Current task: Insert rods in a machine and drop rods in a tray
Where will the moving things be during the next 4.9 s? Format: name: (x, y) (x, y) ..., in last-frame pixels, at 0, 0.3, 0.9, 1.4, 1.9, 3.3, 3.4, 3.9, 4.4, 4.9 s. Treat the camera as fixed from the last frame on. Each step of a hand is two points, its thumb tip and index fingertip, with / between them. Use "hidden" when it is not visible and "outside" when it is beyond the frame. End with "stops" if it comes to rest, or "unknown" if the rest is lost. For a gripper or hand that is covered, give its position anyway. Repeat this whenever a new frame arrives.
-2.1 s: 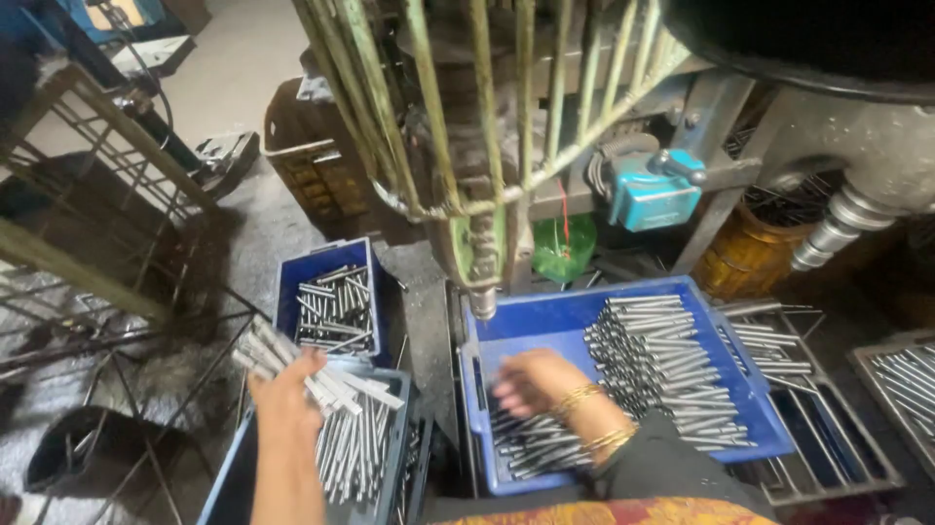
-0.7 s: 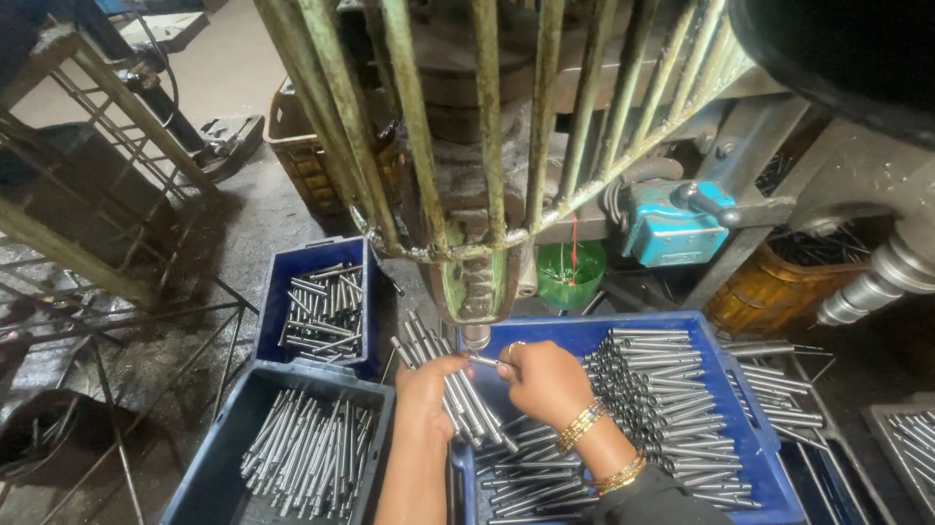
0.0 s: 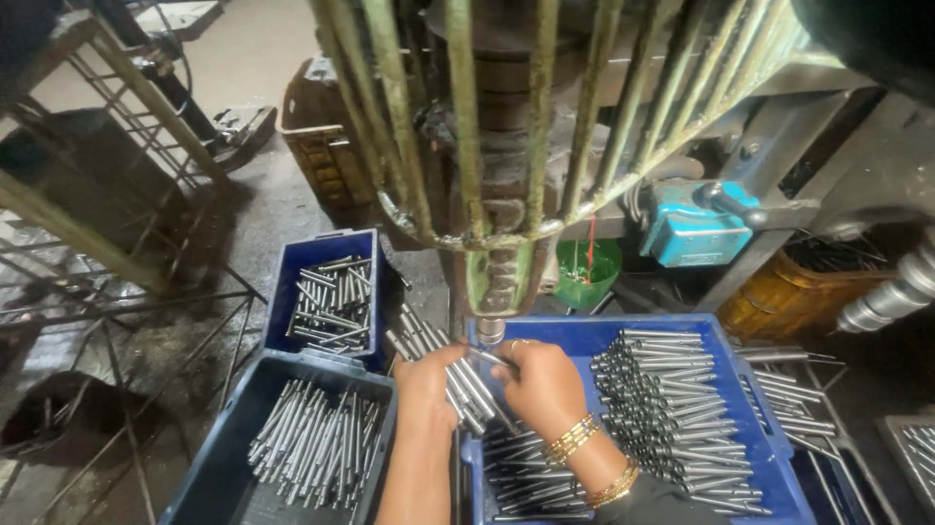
left hand: (467, 352)/(440, 334) (472, 349)/(428, 341) (463, 347)/(436, 342) (459, 358)/(428, 343) (479, 353)/(451, 345) (474, 345)/(455, 334) (474, 363)/(446, 338) (462, 352)/(442, 335) (473, 352)/(450, 353) (482, 348)/(454, 353)
right hand: (500, 372)/(495, 364) (505, 367)/(500, 361) (514, 368)/(491, 343) (502, 379)/(517, 398) (504, 365)/(505, 365) (507, 371)/(506, 369) (514, 381)/(494, 365) (514, 373)/(503, 364) (498, 378)/(494, 367) (513, 365)/(514, 373)

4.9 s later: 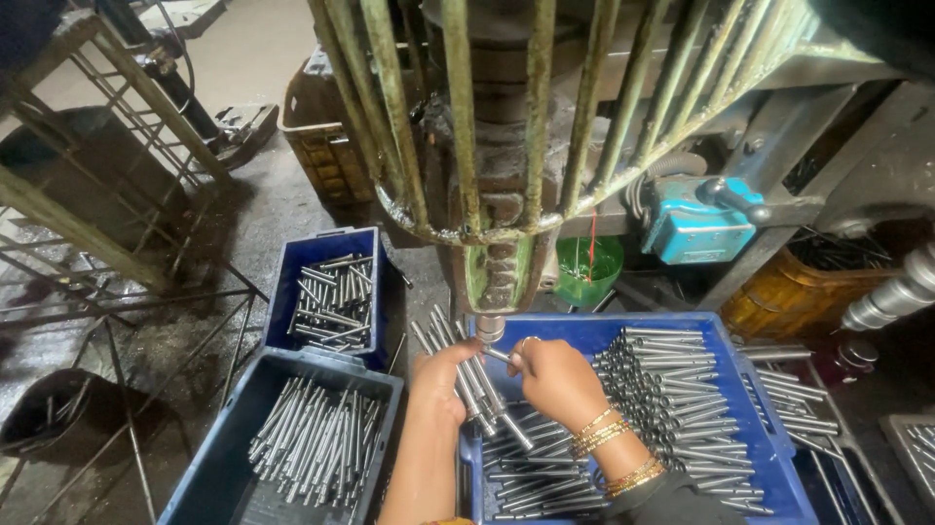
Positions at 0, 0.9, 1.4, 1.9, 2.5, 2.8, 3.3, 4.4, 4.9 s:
left hand: (487, 345)/(458, 350) (486, 351)/(461, 350) (488, 343)/(449, 353) (482, 359)/(466, 361) (465, 342)/(447, 346) (467, 340)/(450, 342) (468, 365)/(441, 361) (483, 348)/(462, 349) (476, 351)/(458, 349)
right hand: (518, 362)/(518, 370) (516, 366)/(513, 379) (518, 367)/(513, 372) (511, 378)/(507, 377) (513, 372)/(496, 348) (508, 367)/(513, 320) (539, 387)/(540, 393) (513, 365)/(513, 360) (514, 366)/(511, 357)

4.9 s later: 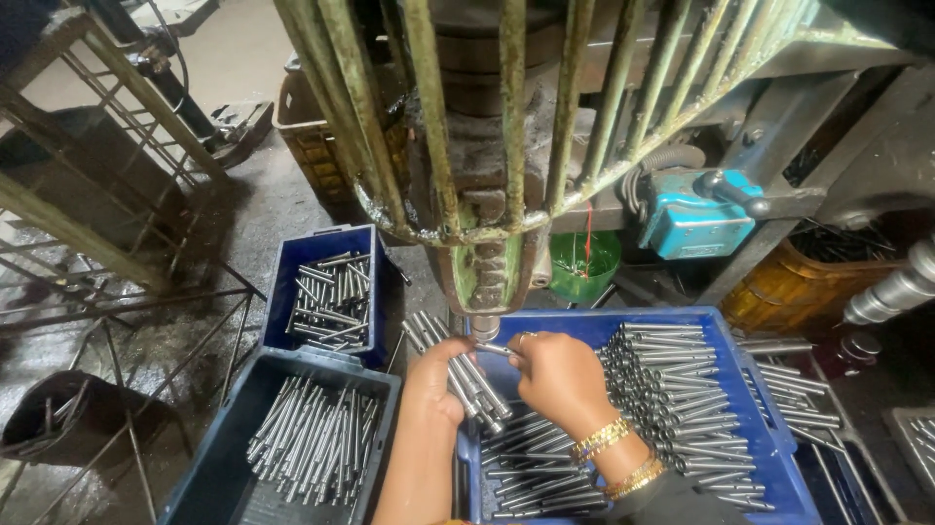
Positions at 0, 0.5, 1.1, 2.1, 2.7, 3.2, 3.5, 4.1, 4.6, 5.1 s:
bundle of steel rods: (460, 373) (463, 361) (453, 360) (476, 379) (465, 367) (472, 371) (462, 363) (457, 360) (481, 380) (467, 370)
left hand: (477, 347)/(460, 345) (476, 333)/(448, 336) (462, 339)/(449, 337) (500, 338)/(452, 350) (500, 338)/(466, 345) (489, 346)/(477, 342) (474, 335)/(460, 335) (469, 332)/(445, 333) (500, 341)/(447, 348) (483, 341)/(460, 345)
right hand: (516, 361)/(513, 353) (507, 361)/(510, 354) (512, 362)/(515, 346) (493, 365)/(485, 354) (512, 351)/(514, 373) (518, 367)/(516, 367) (506, 361)/(506, 356) (516, 359)/(504, 350) (489, 350)/(481, 349) (506, 358)/(510, 360)

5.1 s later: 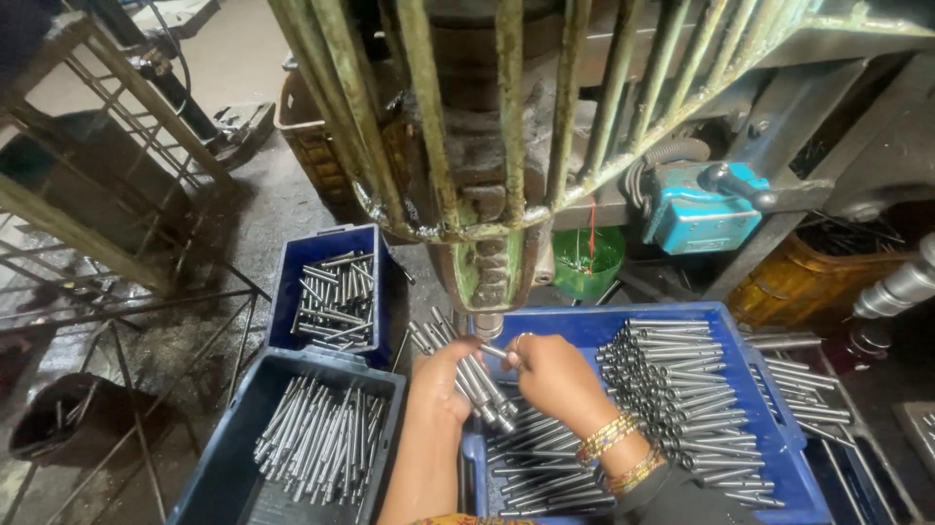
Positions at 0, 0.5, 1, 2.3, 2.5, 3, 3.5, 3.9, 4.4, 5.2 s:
right hand: (506, 360)/(510, 362) (513, 368)/(512, 367) (519, 366)/(507, 349) (523, 358)/(520, 354) (529, 361)/(526, 358) (516, 363)/(517, 356) (510, 366)/(514, 361) (524, 364)/(527, 369) (525, 359)/(521, 360) (514, 367)/(514, 365)

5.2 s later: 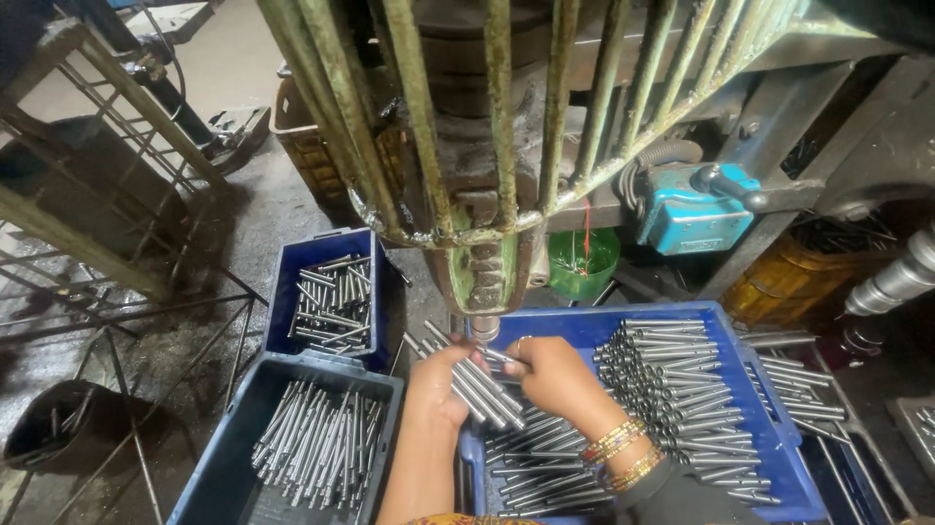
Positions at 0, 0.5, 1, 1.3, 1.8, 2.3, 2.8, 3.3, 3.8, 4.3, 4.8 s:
bundle of steel rods: (469, 376) (468, 377) (464, 374) (464, 375) (470, 385) (470, 395) (467, 394) (462, 390) (475, 385) (472, 395) (467, 392)
left hand: (477, 347)/(466, 343) (482, 341)/(463, 339) (478, 340)/(457, 338) (475, 342)/(447, 340) (457, 343)/(454, 349) (479, 349)/(473, 349) (474, 363)/(446, 344) (466, 341)/(465, 340) (470, 342)/(468, 353) (478, 354)/(457, 348) (477, 347)/(469, 345)
right hand: (506, 368)/(506, 366) (519, 364)/(538, 382) (506, 364)/(515, 367) (516, 367)/(504, 352) (538, 372)/(534, 369) (512, 363)/(516, 365) (506, 370)/(505, 366) (510, 361)/(505, 347) (491, 361)/(487, 353) (522, 365)/(514, 367) (506, 369)/(506, 363)

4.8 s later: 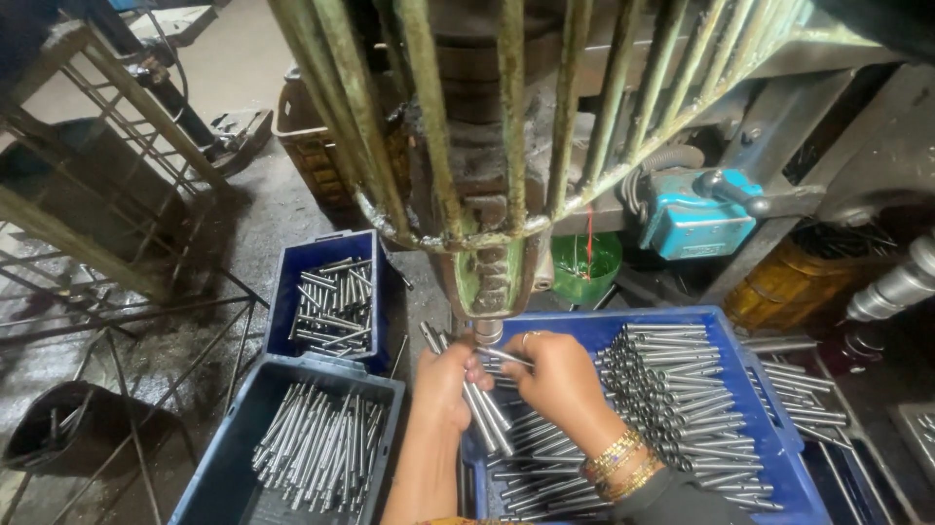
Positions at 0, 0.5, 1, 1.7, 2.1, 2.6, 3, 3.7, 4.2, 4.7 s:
left hand: (479, 347)/(471, 345) (466, 339)/(466, 341) (484, 353)/(477, 340) (477, 349)/(457, 344) (482, 345)/(460, 348) (474, 348)/(473, 338) (473, 355)/(471, 345) (464, 355)/(468, 333) (450, 337)/(449, 346) (483, 336)/(476, 354)
right hand: (507, 368)/(507, 362) (518, 357)/(511, 341) (498, 362)/(499, 351) (513, 363)/(509, 386) (519, 361)/(515, 384) (511, 371)/(506, 367) (524, 370)/(504, 355) (519, 370)/(514, 367) (513, 363)/(509, 360) (510, 363)/(513, 368)

